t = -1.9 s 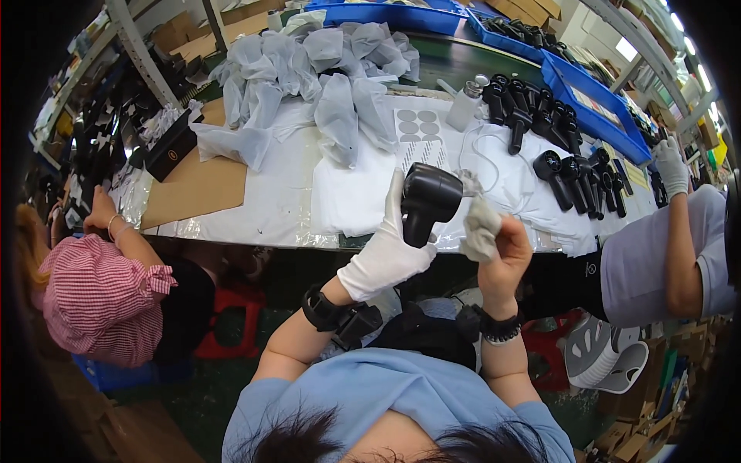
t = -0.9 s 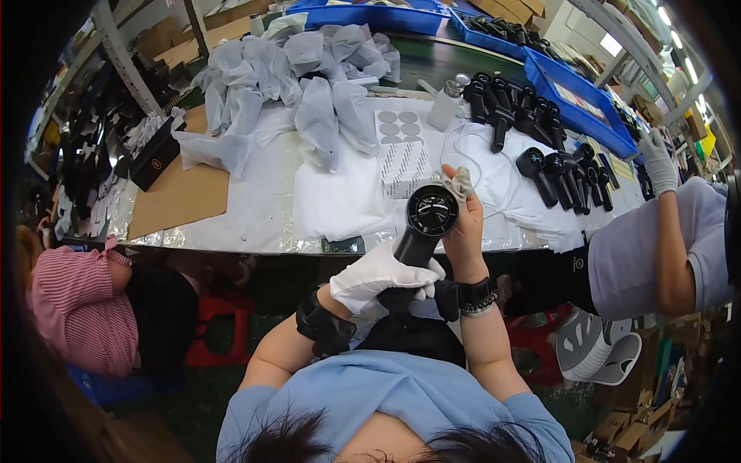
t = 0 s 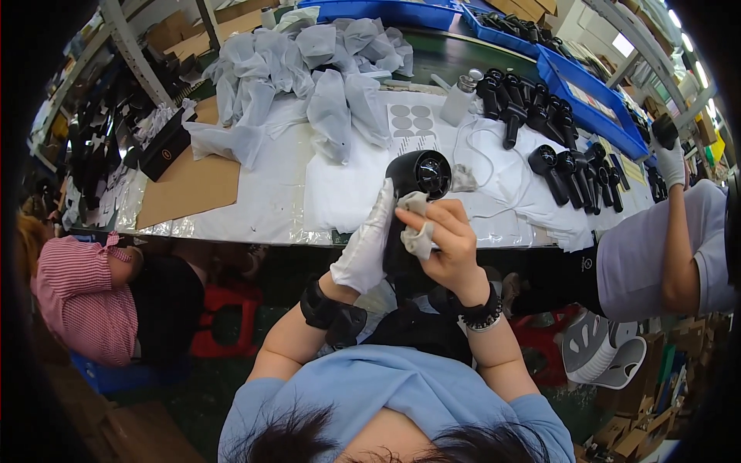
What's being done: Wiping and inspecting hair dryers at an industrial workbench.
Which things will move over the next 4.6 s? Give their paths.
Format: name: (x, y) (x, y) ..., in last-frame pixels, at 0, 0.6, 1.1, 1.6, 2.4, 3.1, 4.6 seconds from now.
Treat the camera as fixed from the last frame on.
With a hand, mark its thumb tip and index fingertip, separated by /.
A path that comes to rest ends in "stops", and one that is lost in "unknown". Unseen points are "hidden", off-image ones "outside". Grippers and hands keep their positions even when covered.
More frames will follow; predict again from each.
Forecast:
black hair dryer: (413, 191) (397, 198) (400, 198) (386, 225) (391, 184) (366, 177) (486, 230)
grayish wiping cloth: (416, 227) (440, 250) (487, 210) (410, 220) (488, 209) (463, 213) hidden
left hand: (374, 183)/(417, 190) (377, 189)/(412, 209) (410, 225)/(376, 170) (419, 244)/(380, 179) (421, 198)/(414, 179) (381, 185)/(402, 186) (462, 223)/(469, 216)
right hand: (410, 235)/(401, 214) (440, 248)/(428, 232) (481, 219)/(485, 197) (429, 232)/(414, 207) (484, 209)/(467, 208) (464, 222)/(459, 219) (504, 246)/(509, 164)

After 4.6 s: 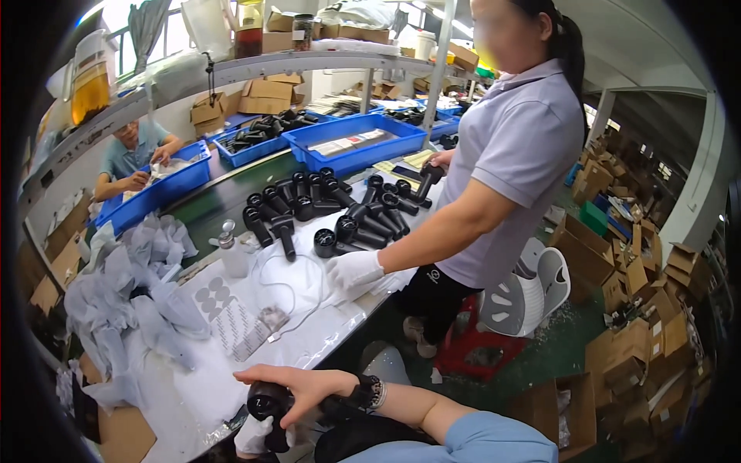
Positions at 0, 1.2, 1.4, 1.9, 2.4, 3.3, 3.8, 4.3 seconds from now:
black hair dryer: (270, 409) (188, 414) (195, 411) (194, 414) (199, 438) (205, 447) (229, 437) (248, 455)
grayish wiping cloth: hidden (293, 439) (302, 434) (295, 420) (266, 378) (263, 336) (260, 349) (268, 350)
left hand: (255, 413)/(267, 394) (192, 418)/(199, 397) (202, 416)/(209, 396) (205, 420)/(209, 401) (214, 448)/(217, 428) (222, 456)/(224, 441) (248, 446)/(249, 441) (270, 461)/(273, 455)
right hand: (279, 418)/(236, 368) (305, 428)/(300, 425) (314, 429)/(304, 424) (304, 416)/(302, 413) (274, 375)/(267, 370) (262, 331)/(261, 332) (268, 366)/(250, 341) outside/(205, 432)

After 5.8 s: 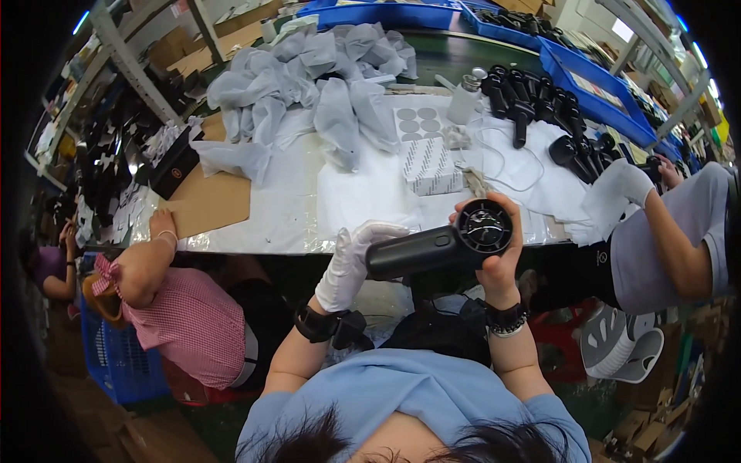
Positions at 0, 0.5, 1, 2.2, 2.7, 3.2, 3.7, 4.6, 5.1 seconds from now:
black hair dryer: (454, 241) (467, 237) (467, 229) (465, 256) (480, 204) (478, 194) (479, 219) (443, 194) (451, 199)
left hand: (339, 224)/(402, 230) (450, 290)/(455, 275) (462, 282)/(468, 245) (425, 206)/(424, 197) (383, 218)/(382, 196) (380, 194)/(375, 192) (384, 202)/(366, 207) (381, 191)/(378, 188) (395, 198)/(392, 183)
right hand: (491, 263)/(488, 191) (467, 267)/(478, 188) (439, 268)/(437, 221) (464, 282)/(459, 235) (453, 219)/(466, 196) (453, 197)/(488, 174) (465, 233)/(496, 198) (427, 214)/(460, 177) (436, 216)/(470, 183)

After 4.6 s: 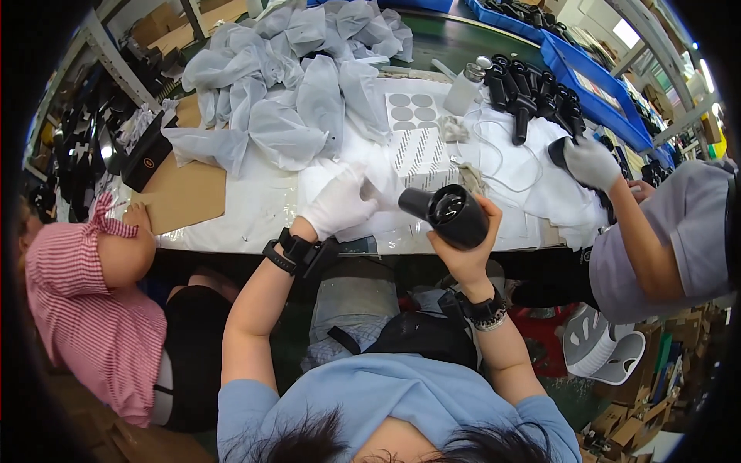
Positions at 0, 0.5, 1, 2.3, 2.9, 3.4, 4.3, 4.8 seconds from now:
black hair dryer: (449, 214) (457, 219) (460, 228) (426, 224) (378, 246) (434, 237) (405, 284) (418, 241)
translucent white bag: (373, 191) (376, 201) (386, 194) (367, 216) (356, 208) (383, 190) (400, 261) (405, 276)
left hand: (371, 200)/(368, 195) (389, 212)/(386, 192) (387, 202)/(390, 194) (370, 208)/(358, 208) (373, 190)/(365, 202) (375, 240)/(372, 251) (388, 291)/(374, 294) (374, 210)/(362, 215)
right hand: (428, 236)/(472, 196) (438, 238)/(481, 201) (436, 248)/(487, 208) (403, 246)/(441, 201) (374, 256)/(388, 213) (402, 249)/(443, 209) (396, 291)/(418, 250) (423, 224)/(450, 167)

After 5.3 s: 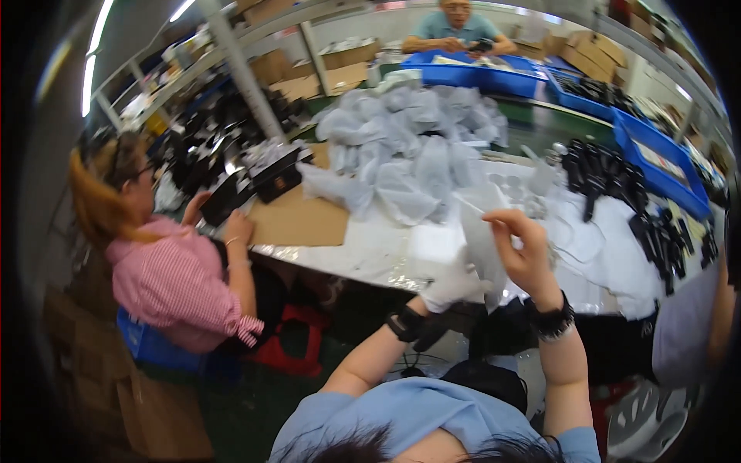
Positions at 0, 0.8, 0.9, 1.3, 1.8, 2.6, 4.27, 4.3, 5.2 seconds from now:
black hair dryer: (484, 257) (298, 191) (299, 184) (315, 176) (310, 187) (310, 187) (310, 187) (310, 187) hidden
black hair dryer: (592, 194) (592, 194) (592, 194) (592, 194) (592, 194) (598, 185) (499, 233) (498, 235) (521, 234)
grayish wiping cloth: (546, 245) (546, 245) (546, 245) (557, 236) (607, 206) (608, 200) (501, 301) stops
translucent white bag: (482, 245) (298, 191) (299, 184) (316, 176) (310, 191) (310, 191) (310, 191) (310, 191) hidden
left hand: (488, 282)/(483, 249) (325, 208)/(321, 206) (328, 201)/(322, 195) (360, 188)/(338, 171) (469, 238)/(470, 217) (474, 246)/(477, 230) (504, 219)/(508, 209) (501, 218)/(507, 209) (507, 218)/(543, 247)
right hand: (499, 226)/(490, 217) (555, 270)/(559, 245) (555, 263)/(559, 242) (564, 245)/(570, 234) (612, 191)/(611, 190) (612, 198)/(608, 191) (504, 307)/(501, 303) (502, 310)/(498, 306) (510, 309)/(505, 305)

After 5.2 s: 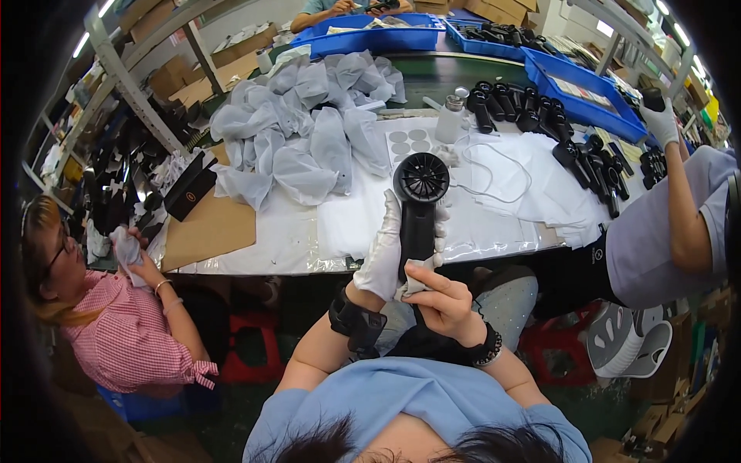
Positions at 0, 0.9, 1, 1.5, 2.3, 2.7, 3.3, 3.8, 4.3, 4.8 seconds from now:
black hair dryer: (419, 200) (424, 211) (421, 212) (408, 215) (419, 216) (424, 225) (426, 225) (418, 235) (443, 247) (422, 253)
grayish wiping cloth: (415, 281) (465, 252) (437, 255) (400, 253) (414, 223) (409, 268) (434, 256) (424, 224) (471, 230) (436, 245)
left hand: (383, 193)/(441, 214) (439, 266)/(438, 234) (434, 268)/(433, 233) (418, 266)/(415, 232) (428, 273)/(427, 244) (426, 282)/(427, 246) (427, 283)/(425, 243) (426, 279)/(422, 240) (428, 280)/(432, 250) (432, 276)/(435, 252)
right hand: (420, 294)/(409, 294) (470, 249)/(477, 241) (445, 253)/(450, 247) (413, 246)/(414, 244) (422, 226)/(424, 222) (420, 262)/(422, 259) (454, 258)/(451, 246) (434, 210)/(420, 190) (456, 210)/(417, 215) (437, 253)/(423, 229)

